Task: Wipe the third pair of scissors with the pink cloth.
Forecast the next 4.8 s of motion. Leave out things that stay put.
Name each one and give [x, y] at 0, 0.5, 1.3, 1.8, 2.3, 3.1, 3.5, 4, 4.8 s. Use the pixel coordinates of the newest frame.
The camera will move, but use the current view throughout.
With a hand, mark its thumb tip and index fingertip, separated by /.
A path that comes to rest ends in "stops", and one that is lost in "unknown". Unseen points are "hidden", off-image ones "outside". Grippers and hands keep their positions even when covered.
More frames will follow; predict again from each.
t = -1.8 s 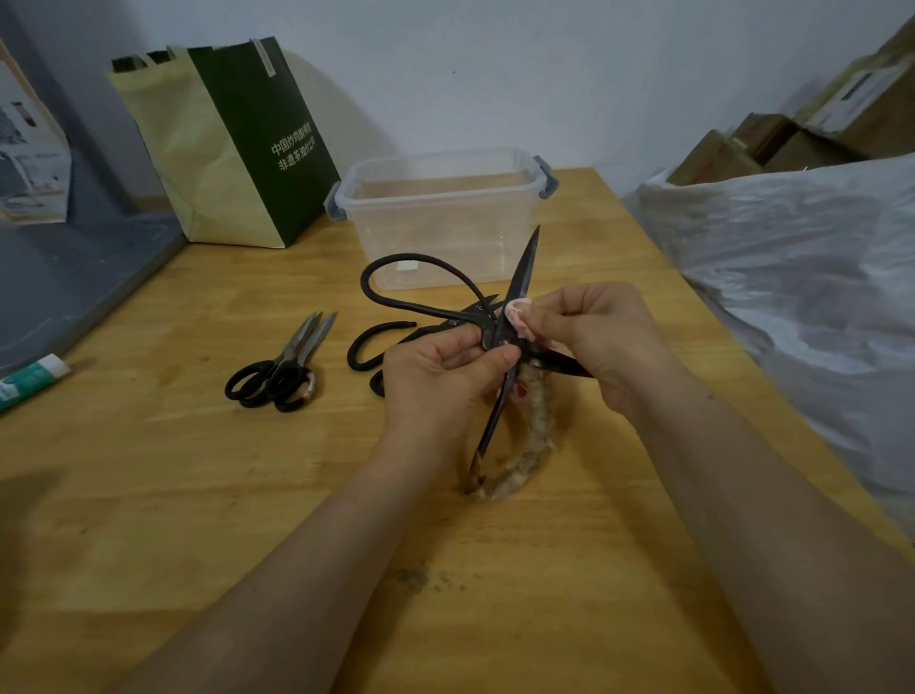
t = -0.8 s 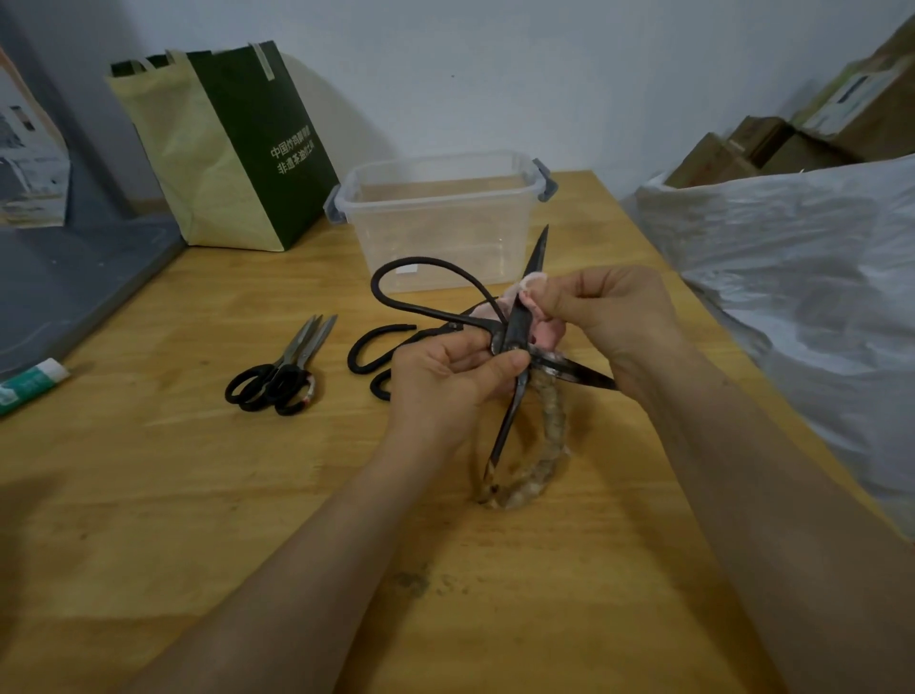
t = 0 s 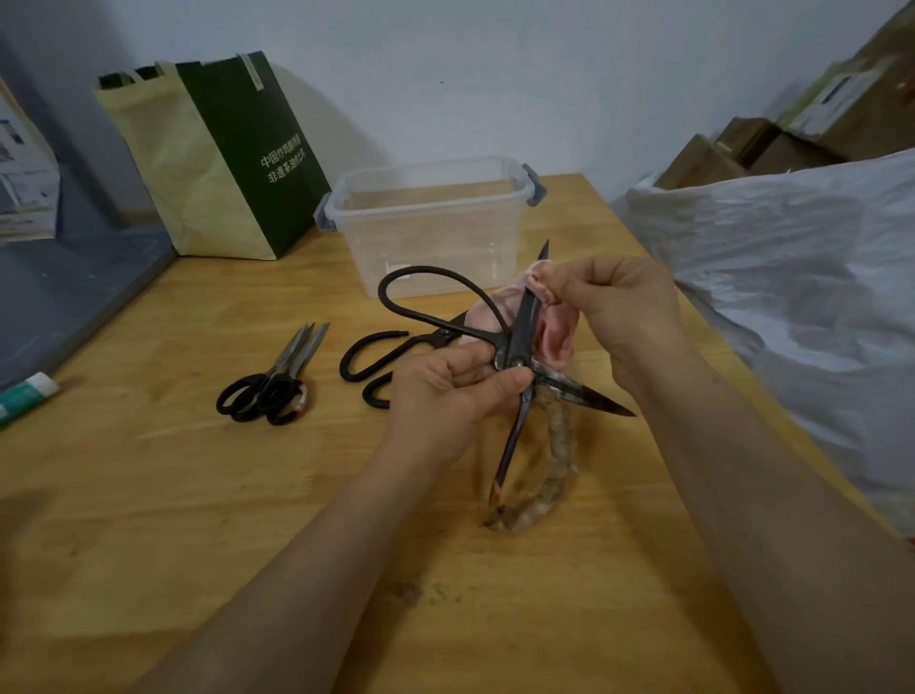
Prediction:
large black scissors with one wrapped handle: [516, 358] [511, 356] [512, 356] [515, 359] [520, 365] [502, 344] [497, 343] [490, 353] [473, 344]
pink cloth: [548, 323] [543, 328] [545, 325] [549, 327] [553, 328] [559, 335] [538, 349] [513, 353] [495, 351]
left hand: [525, 379]/[510, 348] [519, 376]/[508, 351] [518, 378]/[505, 345] [524, 383]/[519, 357] [528, 392]/[531, 364] [506, 363]/[509, 355] [500, 359]/[508, 353] [508, 377]/[507, 345] [492, 366]/[490, 340]
right hand: [534, 264]/[545, 286] [526, 273]/[536, 290] [525, 266]/[533, 290] [534, 257]/[542, 282] [535, 257]/[544, 280] [539, 289]/[540, 278] [508, 320]/[516, 311] [495, 341]/[495, 327] [489, 342]/[486, 334]

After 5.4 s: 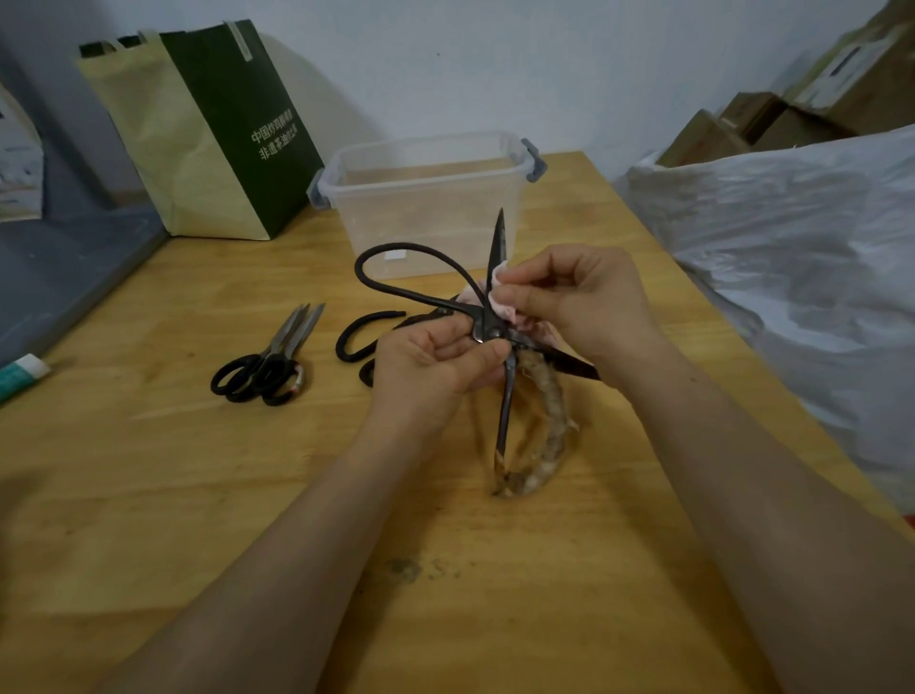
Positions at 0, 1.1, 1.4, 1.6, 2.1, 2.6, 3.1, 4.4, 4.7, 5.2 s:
large black scissors with one wrapped handle: [493, 326] [498, 325] [494, 323] [501, 327] [493, 325] [512, 334] [514, 333] [520, 339] [522, 340] [528, 345]
pink cloth: [505, 306] [511, 297] [506, 304] [518, 298] [505, 309] [530, 285] [531, 277] [515, 271] [519, 273] [581, 252]
left hand: [504, 350]/[503, 325] [507, 349]/[505, 319] [507, 348]/[501, 315] [513, 352]/[509, 318] [504, 350]/[502, 319] [519, 358]/[519, 325] [521, 358]/[523, 328] [526, 365]/[530, 336] [527, 365]/[529, 335] [534, 370]/[542, 341]
right hand: [493, 300]/[500, 283] [496, 293]/[508, 275] [496, 304]/[508, 287] [503, 284]/[519, 269] [500, 304]/[510, 289] [509, 259]/[526, 246] [516, 243]/[532, 229] [529, 234]/[552, 228] [530, 247]/[556, 241] [609, 191]/[622, 190]

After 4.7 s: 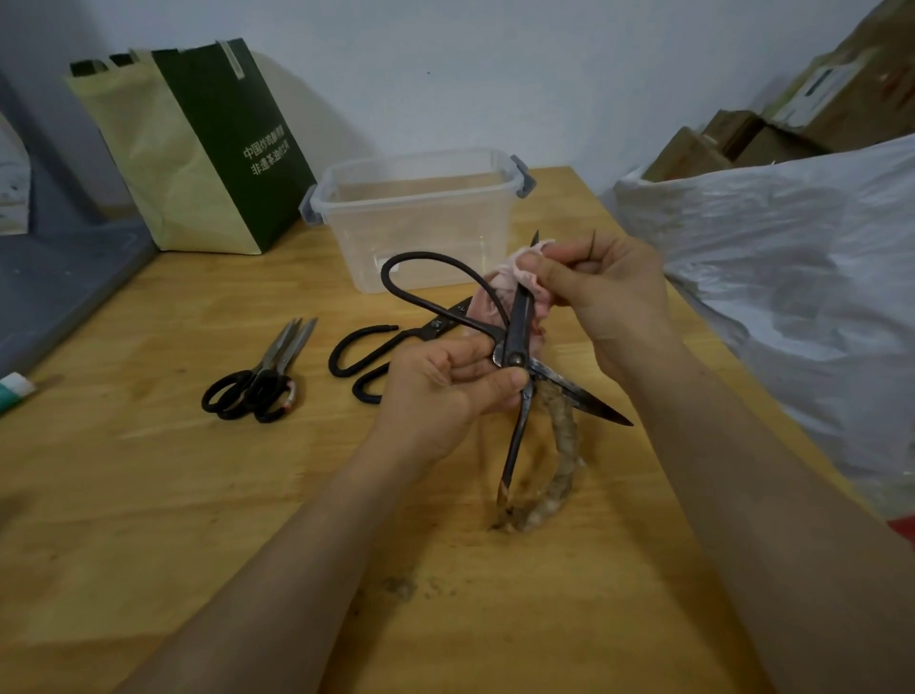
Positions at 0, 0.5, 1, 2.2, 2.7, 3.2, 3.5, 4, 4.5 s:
large black scissors with one wrapped handle: [515, 355] [521, 360] [469, 327] [457, 330] [464, 329] [459, 328] [460, 331] [464, 327] [473, 329]
pink cloth: [510, 289] [571, 267] [497, 331] [467, 319] [512, 341] [506, 324] [504, 342] [531, 387] [541, 382]
left hand: [520, 380]/[521, 350] [526, 385]/[534, 356] [478, 357]/[477, 328] [469, 353]/[470, 328] [470, 351]/[469, 325] [462, 346]/[460, 322] [464, 351]/[462, 326] [464, 346]/[467, 319] [477, 353]/[485, 334]
right hand: [521, 264]/[546, 258] [597, 209]/[609, 208] [482, 311]/[471, 297] [470, 335]/[455, 322] [504, 309]/[483, 294] [507, 318]/[493, 297] [518, 372]/[515, 368] [491, 351]/[494, 341] [502, 345]/[506, 321]

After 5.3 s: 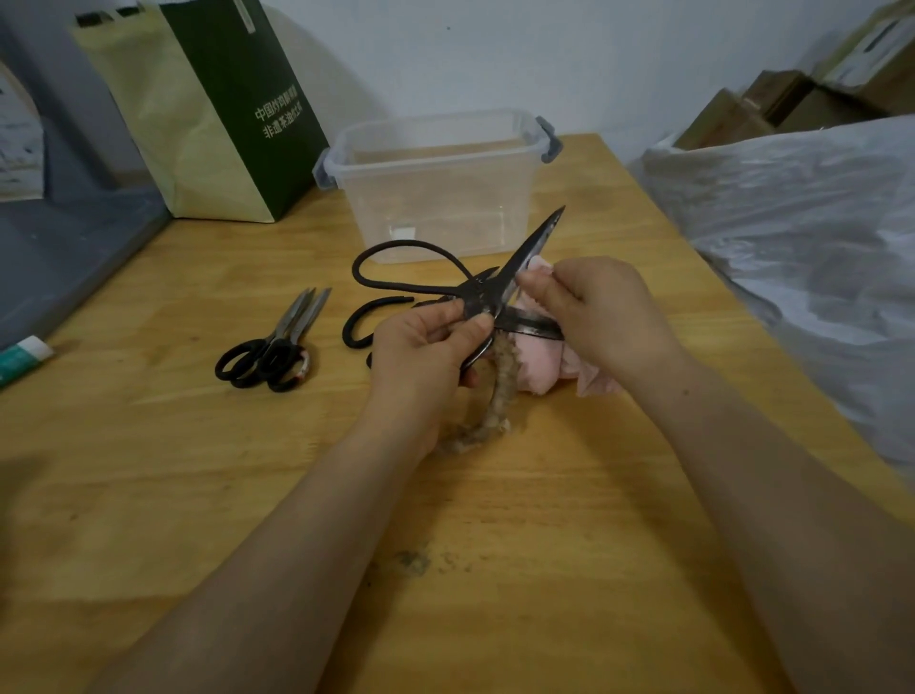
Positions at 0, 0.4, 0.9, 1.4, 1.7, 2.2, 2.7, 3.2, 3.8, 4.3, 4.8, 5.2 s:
large black scissors with one wrapped handle: [486, 301] [490, 304] [489, 305] [486, 301] [484, 295] [481, 295] [483, 297] [470, 296] [467, 293] [457, 291] stops
pink cloth: [550, 359] [554, 366] [558, 371] [554, 364] [548, 366] [546, 361] [548, 367] [549, 364] [557, 362] [561, 362] [602, 328] [585, 344]
left hand: [488, 318]/[492, 308] [495, 324]/[492, 306] [491, 323]/[491, 305] [490, 321]/[492, 307] [488, 318]/[491, 302] [488, 319]/[494, 303] [484, 318]/[484, 301] [472, 313]/[475, 300] [470, 308]/[474, 297] [462, 306]/[461, 296] stops
right hand: [514, 268]/[560, 318] [504, 319]/[516, 335] [530, 335]/[519, 336] [508, 309]/[514, 314] [496, 298]/[508, 317] [504, 314]/[516, 329] [496, 319]/[521, 334] [511, 303]/[520, 328] [531, 325]/[523, 325] [532, 319]/[529, 322] [618, 287]/[598, 263] [544, 289]/[533, 288]

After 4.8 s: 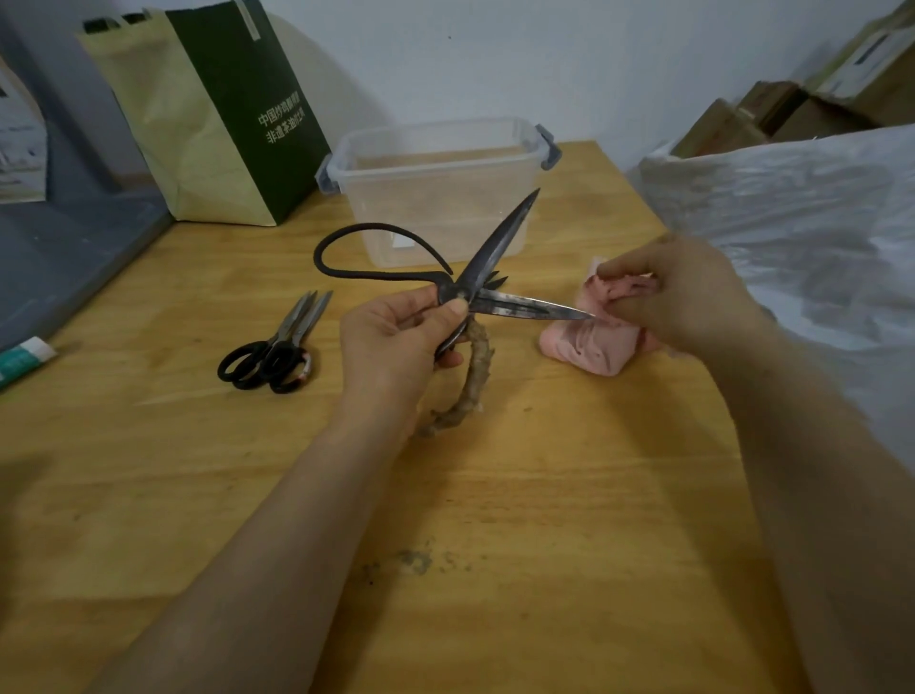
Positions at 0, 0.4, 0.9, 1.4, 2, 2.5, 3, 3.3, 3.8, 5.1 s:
large black scissors with one wrapped handle: [457, 292] [459, 296] [468, 298] [469, 300] [469, 298] [456, 288] [442, 268] [473, 277] [477, 254] [507, 330]
pink cloth: [600, 332] [583, 347] [583, 358] [548, 349] [578, 359] [589, 350] [594, 376] [573, 417] [555, 399] [542, 304]
left hand: [461, 303]/[456, 293] [461, 307]/[459, 295] [468, 311]/[471, 297] [469, 313]/[473, 297] [469, 310]/[472, 296] [458, 301]/[462, 291] [437, 278]/[437, 252] [450, 302]/[455, 275] [460, 288]/[478, 289] [504, 342]/[504, 323]
right hand: [616, 292]/[596, 268] [544, 293]/[533, 292] [542, 322]/[536, 330] [512, 294]/[513, 317] [518, 321]/[528, 320] [548, 310]/[560, 317] [544, 237]/[527, 320] [498, 326]/[508, 346] [505, 290]/[502, 312] [510, 299]/[501, 273]

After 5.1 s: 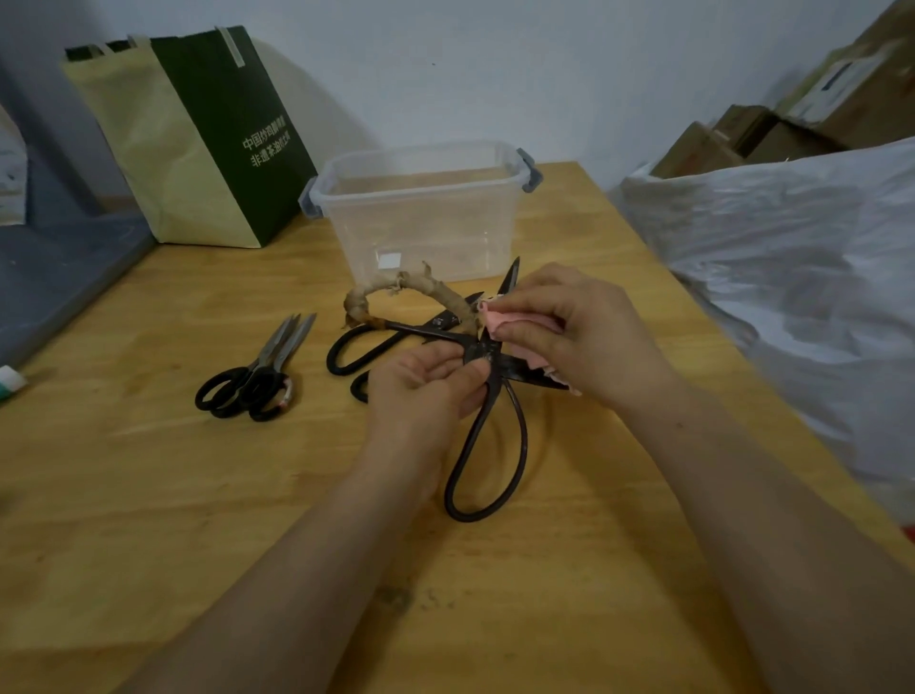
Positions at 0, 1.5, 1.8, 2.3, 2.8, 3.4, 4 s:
large black scissors with one wrapped handle: [489, 355] [477, 368] [469, 368] [466, 369] [479, 367] [469, 365] [466, 359]
pink cloth: [523, 328] [544, 398] [525, 397] [536, 409] [545, 388] [614, 339] [610, 331]
left hand: [486, 366]/[485, 347] [475, 384]/[471, 358] [472, 384]/[471, 360] [475, 384]/[460, 358] [476, 383]/[468, 361] [462, 380]/[459, 359] [463, 376]/[465, 355]
right hand: [492, 324]/[482, 297] [501, 371]/[492, 364] [475, 381]/[463, 356] [471, 381]/[467, 367] [497, 302]/[496, 312] [623, 347]/[642, 326] [600, 263]/[614, 276]

